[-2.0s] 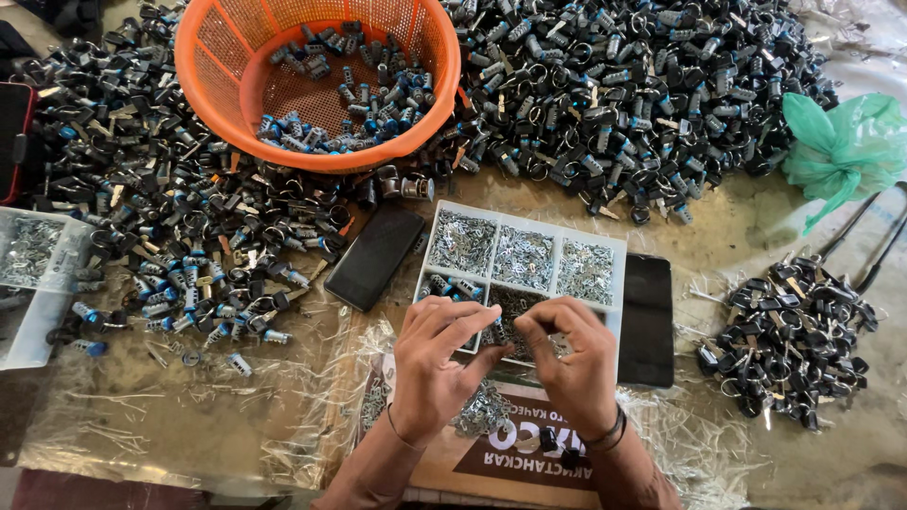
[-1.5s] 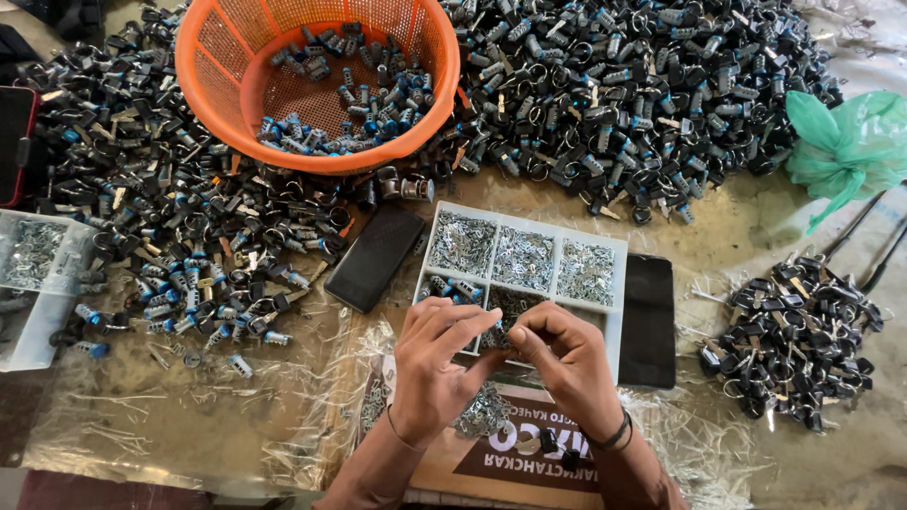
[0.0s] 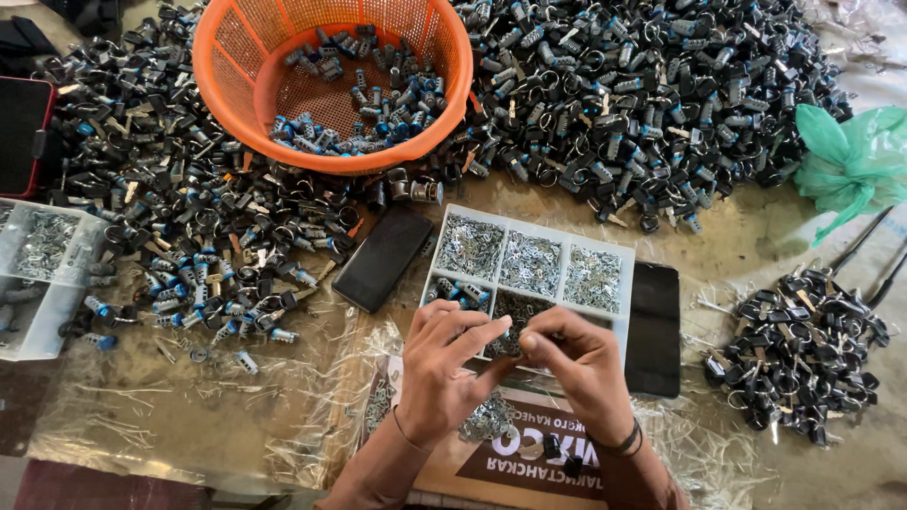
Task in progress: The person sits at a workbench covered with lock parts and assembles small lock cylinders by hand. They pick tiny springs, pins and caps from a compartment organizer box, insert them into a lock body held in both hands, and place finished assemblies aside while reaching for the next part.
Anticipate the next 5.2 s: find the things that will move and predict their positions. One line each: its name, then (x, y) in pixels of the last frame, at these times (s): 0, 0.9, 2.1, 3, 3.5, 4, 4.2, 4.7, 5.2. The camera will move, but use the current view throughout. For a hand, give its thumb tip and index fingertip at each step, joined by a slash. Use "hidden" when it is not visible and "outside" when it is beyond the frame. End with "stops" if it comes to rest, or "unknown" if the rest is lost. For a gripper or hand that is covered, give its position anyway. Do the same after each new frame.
left hand: (513, 357)/(505, 318) (502, 344)/(497, 303) (504, 346)/(500, 309) (505, 344)/(498, 306) stops
right hand: (526, 337)/(525, 336) (511, 322)/(514, 312) (516, 326)/(525, 310) (518, 324)/(519, 313) (522, 314)/(527, 307) (517, 334)/(515, 324) (517, 335)/(515, 325) (517, 337)/(516, 329) (510, 337)/(511, 329)

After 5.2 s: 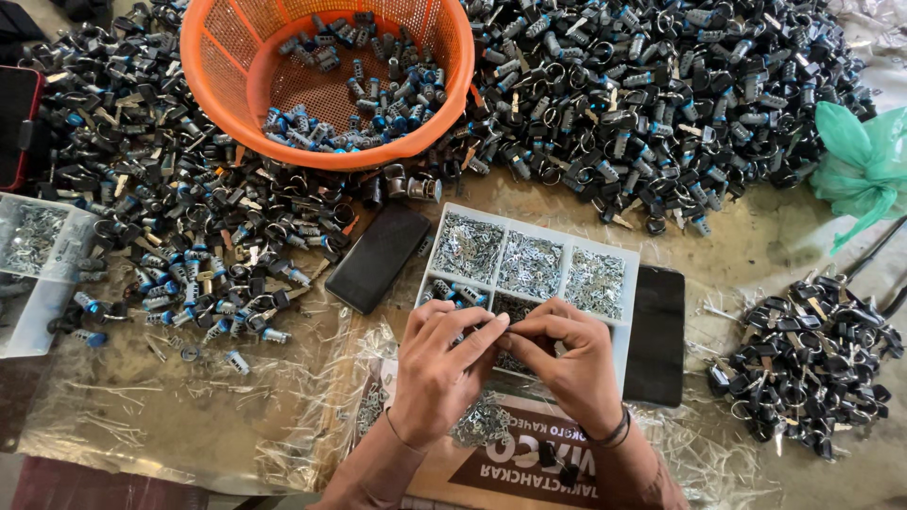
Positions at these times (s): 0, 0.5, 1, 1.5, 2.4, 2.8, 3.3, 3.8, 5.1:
blue-capped metal lock cylinder: (499, 339) (498, 332) (513, 385) (307, 413) outside outside outside outside outside
left hand: (501, 344)/(505, 316) (500, 353)/(493, 315) (517, 406)/(512, 359) (342, 432)/(296, 389) outside/(487, 509) outside outside outside/(465, 497) outside
right hand: (508, 341)/(509, 333) (521, 323)/(520, 323) (532, 397)/(522, 359) outside/(419, 465) outside outside outside outside/(505, 448) outside/(537, 509)

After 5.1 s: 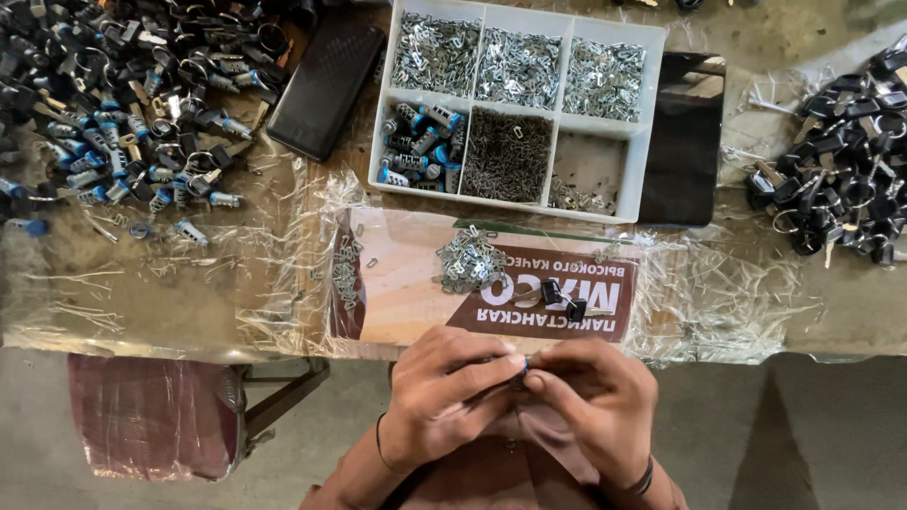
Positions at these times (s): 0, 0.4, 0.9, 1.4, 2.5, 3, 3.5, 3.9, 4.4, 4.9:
blue-capped metal lock cylinder: (519, 377) (465, 355) (509, 375) (518, 378) (510, 370) (518, 371) (525, 378) (537, 388) stops
left hand: (516, 390)/(513, 360) (476, 373)/(457, 335) (514, 395)/(503, 353) (520, 396)/(513, 356) (521, 396)/(507, 349) (525, 396)/(514, 349) (533, 405)/(522, 358) (538, 410)/(533, 365) (531, 406)/(530, 364) (531, 406)/(531, 365)
right hand: (533, 375)/(544, 352) (484, 360)/(505, 295) (540, 379)/(553, 371) (527, 389)/(534, 378) (574, 328)/(626, 261) (590, 357)/(633, 287) (606, 368)/(611, 356) (586, 395)/(593, 382) (550, 412)/(561, 399) (552, 409)/(549, 400)

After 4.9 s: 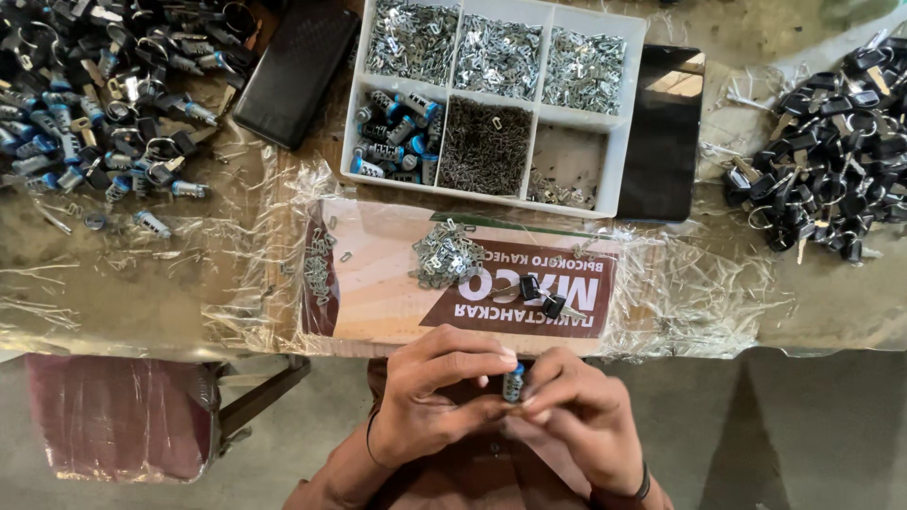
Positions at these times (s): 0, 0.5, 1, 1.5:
blue-capped metal lock cylinder: (513, 382) (512, 384) (516, 377) (457, 360)
left hand: (508, 402)/(508, 361) (512, 405)/(508, 361) (502, 388)/(509, 361) (469, 385)/(448, 345)
right hand: (530, 405)/(527, 395) (526, 384)/(543, 385) (531, 380)/(552, 389) (483, 347)/(496, 310)

